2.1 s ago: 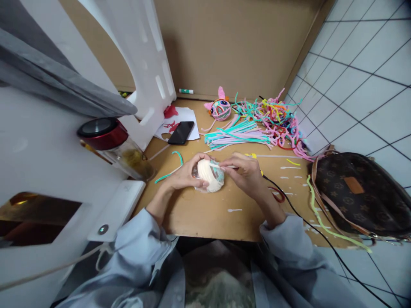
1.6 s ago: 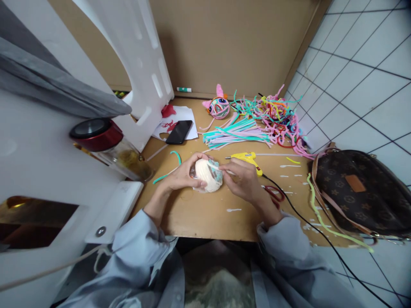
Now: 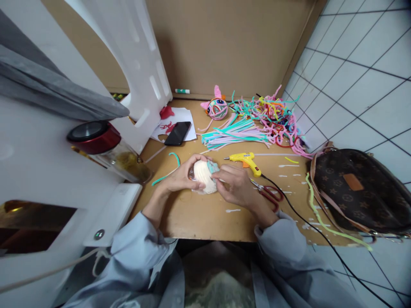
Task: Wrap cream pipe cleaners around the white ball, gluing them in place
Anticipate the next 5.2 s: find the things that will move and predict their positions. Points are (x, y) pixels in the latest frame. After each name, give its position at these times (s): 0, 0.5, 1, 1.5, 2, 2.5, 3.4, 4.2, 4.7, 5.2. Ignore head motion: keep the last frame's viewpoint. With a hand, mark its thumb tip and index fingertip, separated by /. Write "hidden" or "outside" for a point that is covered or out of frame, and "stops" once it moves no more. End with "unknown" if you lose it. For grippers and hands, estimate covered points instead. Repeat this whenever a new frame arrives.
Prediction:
left hand: (205, 188)/(206, 164) (205, 189)/(206, 164) (205, 189)/(206, 164) (206, 189)/(206, 164) (206, 189)/(206, 164) (206, 187)/(206, 164) (208, 185)/(207, 162) (208, 183)/(209, 162) stops

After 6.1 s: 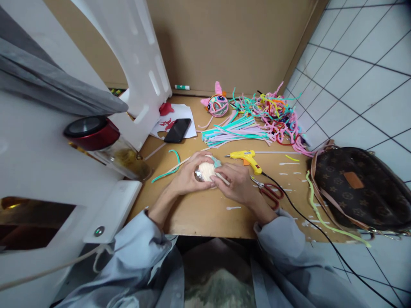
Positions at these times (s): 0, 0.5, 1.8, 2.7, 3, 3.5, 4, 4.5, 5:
yellow hot glue gun: (246, 158) (243, 156) (247, 145) (235, 149) stops
cream pipe cleaner: (217, 174) (215, 167) (207, 162) stops
left hand: (215, 184)/(213, 164) (210, 177)/(206, 158) (205, 170)/(202, 154) stops
right hand: (213, 176)/(215, 178) (248, 147)/(243, 154) (242, 153)/(250, 150) (234, 158)/(239, 158) stops

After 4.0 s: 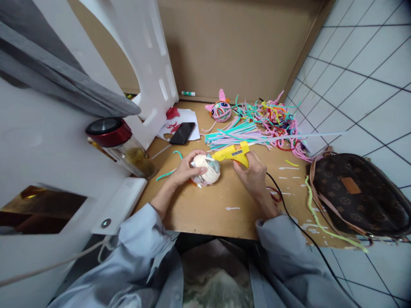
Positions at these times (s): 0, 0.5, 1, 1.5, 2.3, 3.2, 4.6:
yellow hot glue gun: (236, 152) (236, 153) (236, 153) (236, 153) (242, 151) (249, 159) (250, 162)
right hand: (236, 161)/(238, 160) (236, 161)/(239, 161) (238, 161)/(240, 161) (238, 161)/(239, 161) (240, 159)/(245, 161) (247, 162)/(255, 161) (222, 168)/(214, 168)

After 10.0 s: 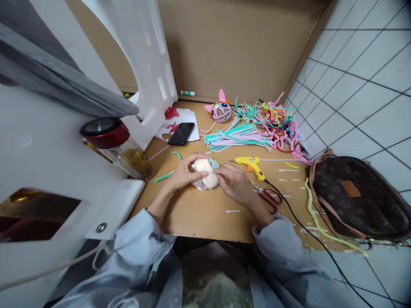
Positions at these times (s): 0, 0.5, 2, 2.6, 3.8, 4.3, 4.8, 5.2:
right hand: (219, 175)/(212, 176) (217, 176)/(211, 177) (212, 161)/(206, 159) (211, 159)/(207, 160) stops

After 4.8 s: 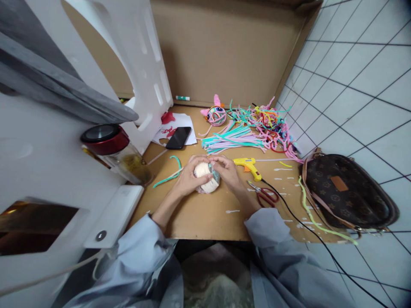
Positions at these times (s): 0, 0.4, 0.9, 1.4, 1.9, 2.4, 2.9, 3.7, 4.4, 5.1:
right hand: (211, 163)/(208, 163) (211, 163)/(208, 163) (211, 164)/(209, 163) (211, 160)/(208, 163) (210, 164)/(205, 166) (210, 169)/(205, 171) (212, 169)/(206, 171) (209, 161)/(209, 161) (211, 160)/(211, 162) (219, 159)/(220, 161)

